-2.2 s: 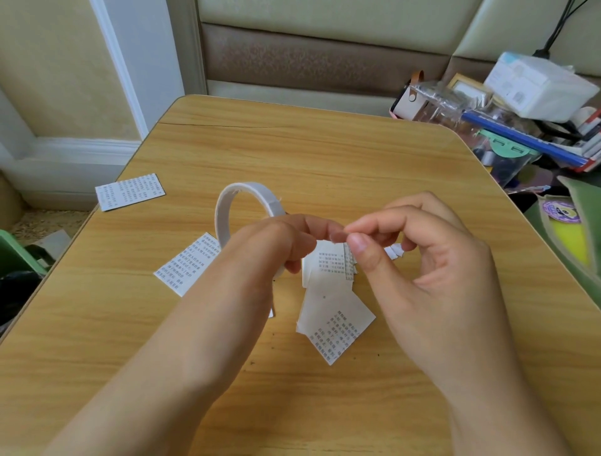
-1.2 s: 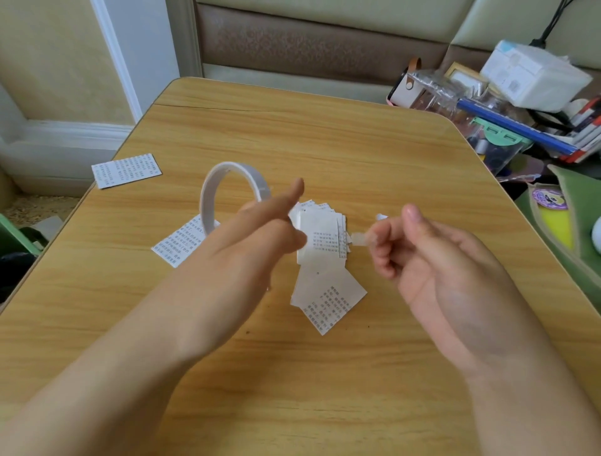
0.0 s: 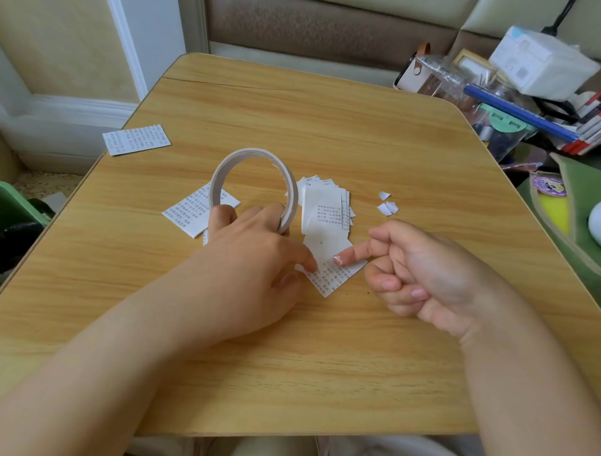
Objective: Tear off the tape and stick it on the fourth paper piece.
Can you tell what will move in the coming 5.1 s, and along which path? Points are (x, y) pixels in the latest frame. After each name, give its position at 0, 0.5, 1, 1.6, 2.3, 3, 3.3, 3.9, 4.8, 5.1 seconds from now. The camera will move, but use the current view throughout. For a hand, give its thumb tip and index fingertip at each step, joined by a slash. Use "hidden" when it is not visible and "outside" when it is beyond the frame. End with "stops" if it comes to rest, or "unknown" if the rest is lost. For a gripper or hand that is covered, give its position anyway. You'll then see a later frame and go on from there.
white double-sided tape roll: (254, 190) (257, 188) (262, 191) (271, 192) (285, 197) (278, 198) (264, 206) (260, 205) (271, 208) (270, 211)
printed paper piece: (330, 268) (330, 268) (330, 268) (330, 268) (330, 268) (330, 268) (332, 266) (338, 264) (317, 276) (317, 276)
printed paper piece: (324, 235) (324, 235) (324, 235) (324, 235) (324, 235) (324, 235) (324, 235) (324, 235) (386, 218) (349, 250)
left hand: (301, 269)/(318, 274) (302, 269)/(316, 274) (301, 264)/(317, 273) (305, 273)/(323, 270) (310, 271)/(324, 271) (305, 272)/(327, 273) (293, 272)/(341, 263) (285, 268)/(318, 271) (298, 268)/(319, 272) (296, 268)/(319, 273)
right hand: (362, 231)/(335, 268) (362, 231)/(336, 266) (360, 231)/(334, 268) (360, 234)/(334, 267) (371, 238)/(362, 270) (370, 271)/(329, 267) (373, 264)/(334, 267) (374, 232)/(363, 225) (406, 213)/(413, 215) (364, 240)/(372, 248)

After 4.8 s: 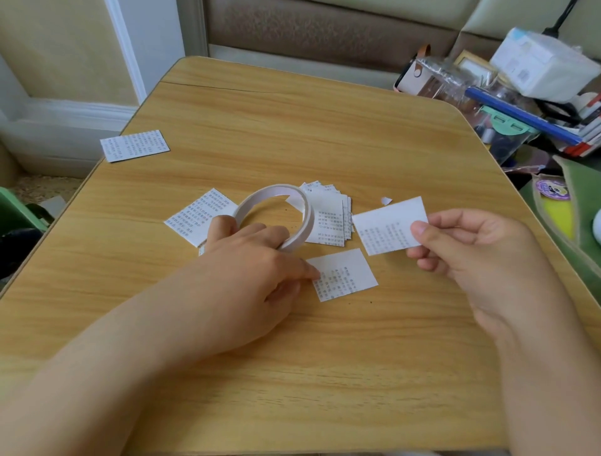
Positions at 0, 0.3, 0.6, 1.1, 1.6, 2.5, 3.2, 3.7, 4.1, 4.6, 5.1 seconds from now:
white double-sided tape roll: (271, 216) (270, 220) (267, 220) (267, 216) (277, 227) (275, 226) (240, 120) (243, 132) (232, 135) (234, 129) (247, 131)
printed paper piece: (390, 227) (352, 260) (341, 268) (337, 269) (338, 271) (338, 266) (383, 159) (348, 123) (336, 126) (340, 119) (350, 106)
left hand: (299, 278)/(320, 281) (298, 278)/(321, 282) (293, 280)/(319, 282) (289, 275)/(307, 282) (293, 284)/(322, 285) (283, 293)/(326, 289) (302, 168)/(324, 166) (316, 129)/(328, 155) (310, 132)/(319, 162) (318, 129)/(319, 161) (328, 135)/(325, 161)
right hand: (410, 221)/(417, 222) (367, 248)/(375, 256) (355, 253)/(366, 264) (354, 253)/(364, 266) (352, 254)/(364, 266) (344, 250)/(346, 257) (395, 183)/(410, 185) (346, 171)/(377, 161) (366, 160)/(365, 163) (361, 158)/(372, 161) (374, 156)/(384, 147)

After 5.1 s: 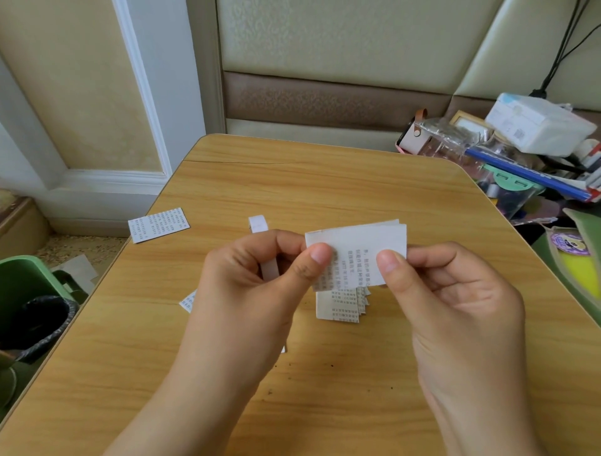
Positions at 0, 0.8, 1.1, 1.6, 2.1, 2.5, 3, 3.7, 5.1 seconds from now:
white double-sided tape roll: (263, 243) (268, 249) (269, 252) (271, 255) (270, 253) (274, 252) (277, 251) (273, 255) (285, 261)
printed paper piece: (357, 256) (357, 260) (358, 261) (356, 263) (354, 263) (355, 265) (348, 282) (346, 292) (362, 281)
left hand: (337, 246)/(336, 262) (342, 252)/(340, 265) (341, 254)/(339, 269) (340, 258)/(338, 273) (355, 261)/(340, 275) (346, 271)/(334, 283) (354, 262)/(353, 264) (336, 257)/(344, 260) (357, 269)/(362, 276)
right hand: (382, 261)/(391, 255) (376, 257)/(389, 258) (384, 253)/(387, 257) (376, 256)/(390, 260) (379, 247)/(387, 256) (379, 249)/(389, 260) (365, 273)/(373, 269) (356, 274)/(366, 276) (350, 273)/(341, 269)

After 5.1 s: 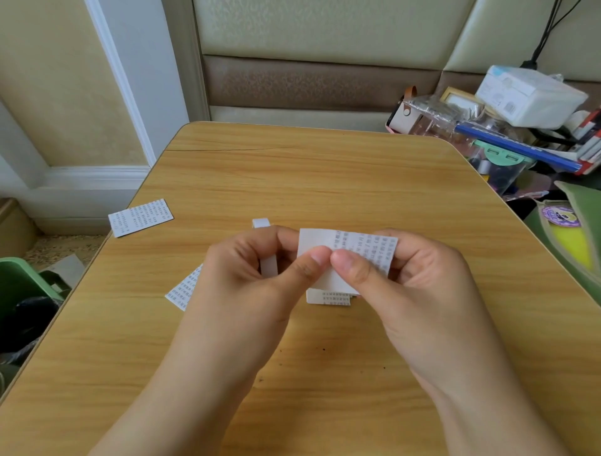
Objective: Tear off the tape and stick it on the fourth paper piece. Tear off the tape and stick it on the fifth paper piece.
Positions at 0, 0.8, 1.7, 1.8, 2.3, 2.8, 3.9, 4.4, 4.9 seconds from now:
white double-sided tape roll: (265, 244) (241, 269) (243, 272) (243, 273) (244, 273) (244, 274) (249, 242) (312, 263) (325, 256)
printed paper piece: (347, 260) (338, 334) stops
left hand: (339, 248)/(347, 255) (333, 327)/(307, 305) (332, 326)/(312, 306) (332, 325)/(312, 305) (333, 326)/(311, 308) (333, 325)/(311, 307) (267, 283)/(267, 179) (299, 293)/(348, 242) (312, 269)/(352, 278)
right hand: (334, 254)/(325, 250) (338, 316)/(350, 304) (343, 310)/(345, 320) (350, 312)/(355, 322) (360, 315)/(368, 326) (354, 321)/(362, 334) (297, 259)/(287, 219) (336, 253)/(325, 235) (365, 239)/(352, 224)

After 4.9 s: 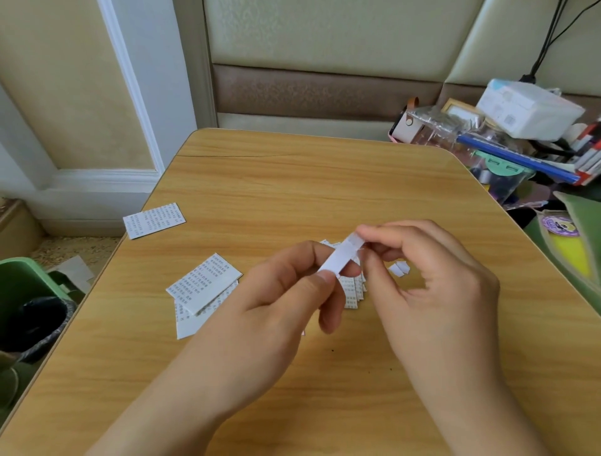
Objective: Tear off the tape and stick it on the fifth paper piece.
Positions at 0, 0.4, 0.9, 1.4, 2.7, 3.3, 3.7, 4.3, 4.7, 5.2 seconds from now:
white double-sided tape roll: (338, 260) (308, 243) (304, 246) (299, 253) (338, 298) (311, 248) (294, 272) (303, 279) (306, 283) (297, 273)
small double-sided tape piece: hidden hidden (341, 246) hidden (331, 273) (379, 233) (338, 223) (337, 230) (339, 235) (320, 224)
left hand: (329, 271)/(366, 280) (341, 269)/(350, 282) (339, 261)/(336, 275) (335, 262)/(328, 291) (334, 277)/(336, 304) (319, 247)/(332, 244) (312, 259)/(342, 235) (309, 257)/(345, 241) (314, 262)/(351, 242) (296, 250)/(318, 235)
right hand: (375, 244)/(364, 230) (343, 253)/(341, 235) (333, 259)/(358, 219) (337, 266)/(336, 264) (338, 265)/(330, 270) (421, 248)/(382, 237) (392, 246)/(343, 265) (373, 258)/(334, 224) (376, 255)/(338, 227) (371, 263)/(343, 238)

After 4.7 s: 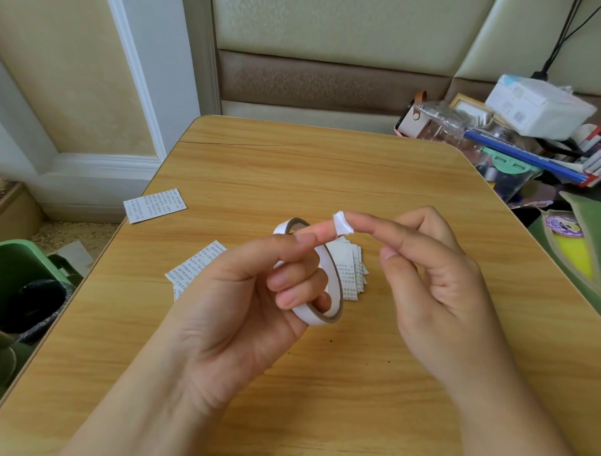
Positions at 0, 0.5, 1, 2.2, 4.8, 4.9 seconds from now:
white double-sided tape roll: (308, 271) (299, 259) (304, 240) (313, 245) (291, 244) (290, 247)
small double-sided tape piece: (343, 223) (324, 210) (363, 226) (376, 243) (346, 218) (345, 219)
left hand: (317, 249)/(354, 231) (300, 235)/(322, 221) (336, 287)/(342, 275) (344, 298)/(379, 275) (294, 252)/(306, 269) (300, 251)/(313, 269)
right hand: (379, 246)/(342, 215) (373, 255)/(345, 228) (365, 241)/(363, 235) (375, 241)/(371, 240) (406, 226)/(417, 238) (414, 233)/(415, 243)

